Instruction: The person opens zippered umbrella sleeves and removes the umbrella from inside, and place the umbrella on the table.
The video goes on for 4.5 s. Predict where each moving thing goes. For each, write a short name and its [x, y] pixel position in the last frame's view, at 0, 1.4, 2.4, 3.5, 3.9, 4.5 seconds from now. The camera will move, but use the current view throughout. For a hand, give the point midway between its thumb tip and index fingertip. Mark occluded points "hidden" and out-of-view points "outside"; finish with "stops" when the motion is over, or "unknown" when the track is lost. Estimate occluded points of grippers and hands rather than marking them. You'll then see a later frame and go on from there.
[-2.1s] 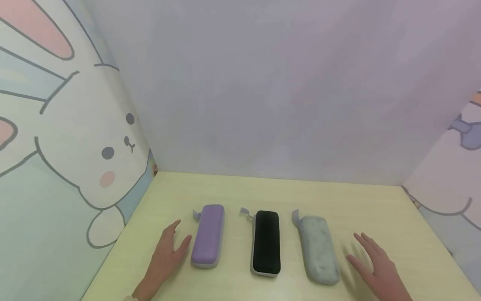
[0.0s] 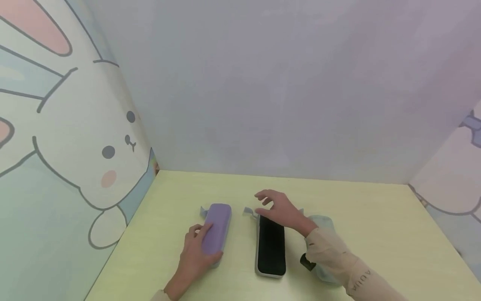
right hand: [255, 206] [224, 204] [227, 208] [224, 208] [228, 209] [233, 210]

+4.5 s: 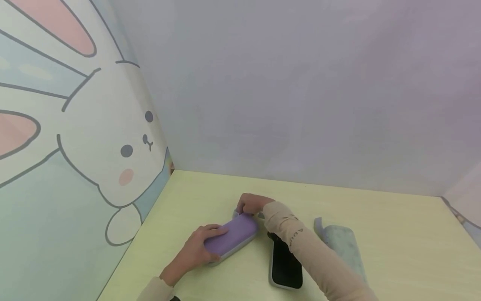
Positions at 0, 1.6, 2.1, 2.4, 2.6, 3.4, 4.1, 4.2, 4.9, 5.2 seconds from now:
right hand: [246, 216] [253, 216] [255, 217] [256, 218] [257, 218] [259, 221] [260, 223] [261, 224] stops

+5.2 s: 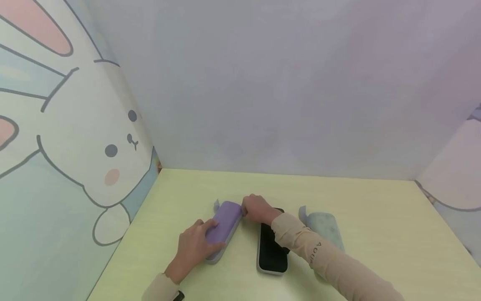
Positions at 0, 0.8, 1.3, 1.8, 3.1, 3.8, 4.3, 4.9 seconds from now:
left hand: [220, 237] [221, 237] [223, 237] [225, 237] [229, 236] stops
right hand: [250, 216] [251, 218] [250, 220] [250, 223] [247, 232] [247, 236] [247, 240] [248, 242]

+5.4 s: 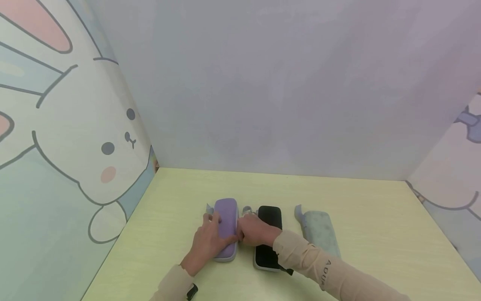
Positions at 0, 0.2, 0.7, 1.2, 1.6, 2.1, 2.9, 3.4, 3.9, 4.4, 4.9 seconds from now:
left hand: [228, 232] [227, 231] [225, 230] [220, 233] [224, 238] [219, 236] [215, 231] [213, 229] stops

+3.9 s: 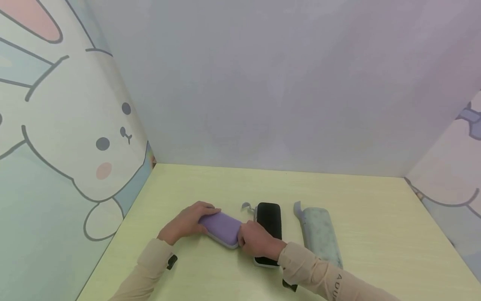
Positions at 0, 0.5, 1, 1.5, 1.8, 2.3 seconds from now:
right hand: [247, 246] [247, 245] [247, 243] [244, 243] [241, 244] [235, 246]

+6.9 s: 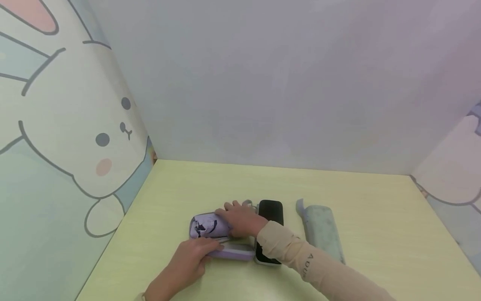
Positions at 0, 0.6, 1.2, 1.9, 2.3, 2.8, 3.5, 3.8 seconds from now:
purple zippered umbrella case: [222, 239] [223, 238] [223, 239] [224, 241] [222, 245] [222, 243] [222, 242] [219, 250]
folded lavender umbrella: [219, 226] [220, 226] [221, 228] [223, 228] [224, 225] [228, 210] [230, 185] [229, 184]
left hand: [213, 257] [211, 257] [212, 256] [213, 255] [211, 251] [206, 247] [199, 238] [195, 244]
right hand: [221, 226] [223, 229] [227, 232] [229, 234] [231, 233] [234, 218] [230, 191] [228, 189]

